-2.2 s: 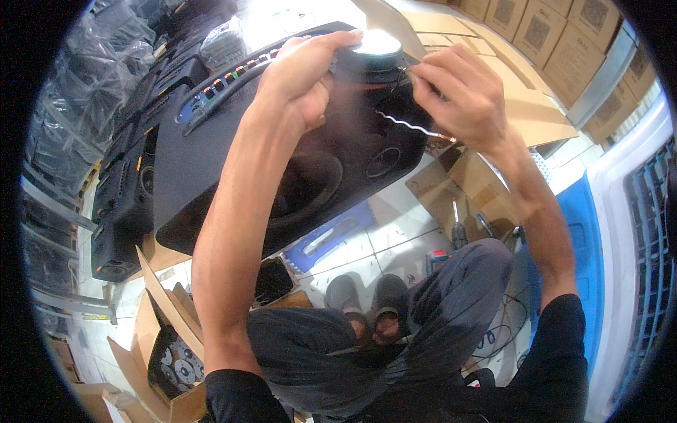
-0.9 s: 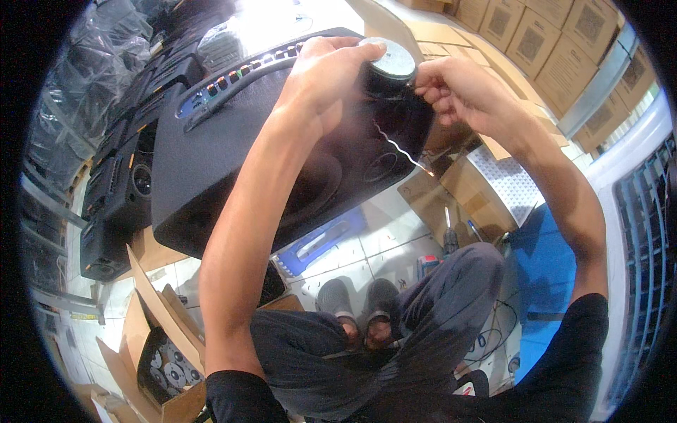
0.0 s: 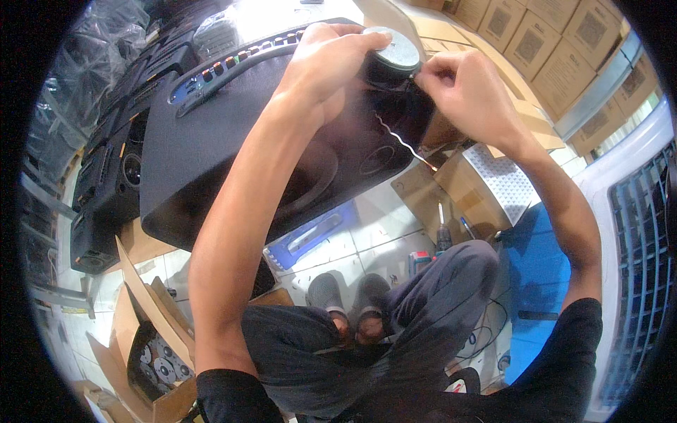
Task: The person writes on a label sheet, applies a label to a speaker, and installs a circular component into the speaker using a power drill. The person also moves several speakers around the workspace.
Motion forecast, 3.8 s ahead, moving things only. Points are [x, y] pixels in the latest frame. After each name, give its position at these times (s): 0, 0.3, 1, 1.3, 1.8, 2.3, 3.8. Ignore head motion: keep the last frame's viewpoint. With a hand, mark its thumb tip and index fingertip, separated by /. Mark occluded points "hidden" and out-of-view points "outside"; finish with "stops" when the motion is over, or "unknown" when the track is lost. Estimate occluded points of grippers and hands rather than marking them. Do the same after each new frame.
round silver and black tweeter driver: [390, 57] [390, 56] [391, 58] [389, 59] [377, 53] [367, 56] [383, 69]
twisted white speaker wire: [406, 145] [406, 145] [406, 145] [406, 145] [409, 121] [425, 94] [413, 97]
left hand: [387, 38]/[382, 39] [389, 38]/[378, 38] [386, 40]/[378, 38] [382, 41]/[368, 35] [368, 26]/[366, 28] [389, 18]/[378, 32] [419, 38]/[407, 56]
right hand: [427, 79]/[427, 78] [419, 77]/[427, 91] [430, 89]/[425, 80] [426, 92]/[424, 83] [425, 157]/[424, 138] [448, 94]/[446, 85] [427, 64]/[416, 60]

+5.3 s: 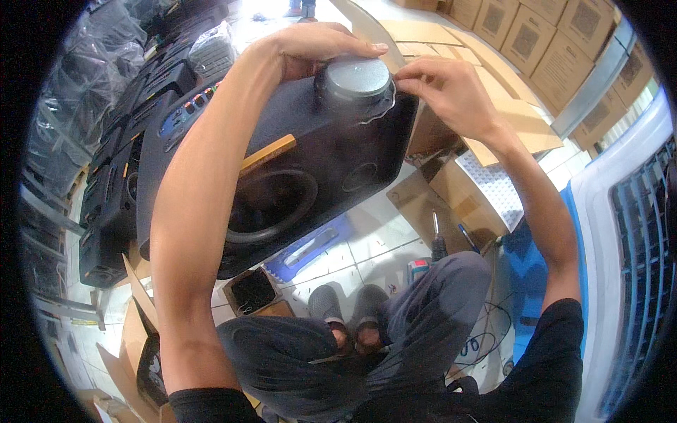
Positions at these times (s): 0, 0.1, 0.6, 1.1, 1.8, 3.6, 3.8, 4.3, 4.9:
left hand: [384, 49]/[376, 67] [385, 49]/[378, 67] [387, 52]/[379, 69] [387, 56]/[382, 59] [388, 53]/[380, 69] [386, 58]/[376, 72] [386, 54]/[378, 68] [388, 54]/[381, 70] [374, 52]/[358, 57]
right hand: [408, 85]/[398, 78] [407, 84]/[398, 77] [403, 79]/[401, 74] [404, 89]/[407, 80] [399, 77]/[406, 79] [404, 80]/[420, 96] [403, 80]/[422, 91] [399, 82]/[411, 79] [447, 126]/[442, 126]

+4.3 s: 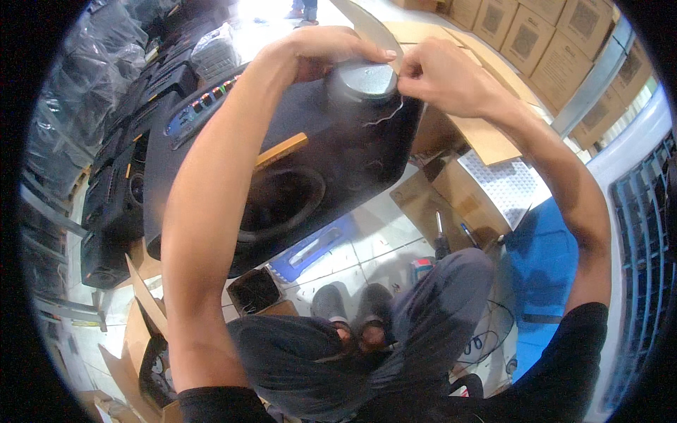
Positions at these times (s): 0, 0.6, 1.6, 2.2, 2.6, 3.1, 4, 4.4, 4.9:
left hand: [394, 56]/[387, 71] [381, 54]/[364, 58] [406, 81]/[378, 72] [371, 116]/[365, 68] [375, 123]/[378, 69] [339, 63]/[309, 26] [262, 343]/[262, 343] [259, 340]/[257, 338] [242, 300]/[240, 302]
right hand: [404, 83]/[416, 80] [451, 125]/[446, 125] [428, 221]/[424, 214] [431, 216]/[427, 213] [432, 217]/[429, 213] [442, 210]/[440, 206] [437, 277]/[434, 271] [425, 284]/[422, 280] [438, 284]/[430, 282]

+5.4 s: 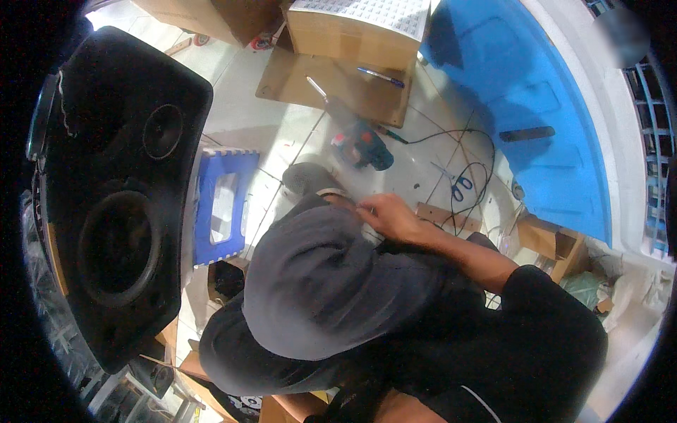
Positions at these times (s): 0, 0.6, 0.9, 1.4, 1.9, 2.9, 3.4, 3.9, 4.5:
twisted white speaker wire: [64, 108] [64, 108] [64, 108] [64, 108] [64, 108] [64, 108] [64, 108] [64, 108] [59, 86]
coiled solder wire: hidden [208, 275] [204, 242] [195, 251] [108, 263] hidden hidden hidden hidden
teal soldering iron: [389, 133] [400, 133] [404, 133] [413, 152] [468, 140] outside outside hidden outside
left hand: [218, 309]/[224, 307] [188, 279]/[195, 280] [177, 238]/[196, 242] [171, 241]/[190, 242] [85, 276]/[101, 258] unknown
right hand: [361, 215]/[360, 209] [413, 141]/[396, 135] [406, 139]/[396, 135] [424, 154]/[412, 150] [466, 150]/[469, 137] outside outside [113, 15]/outside [86, 62]/[92, 43]

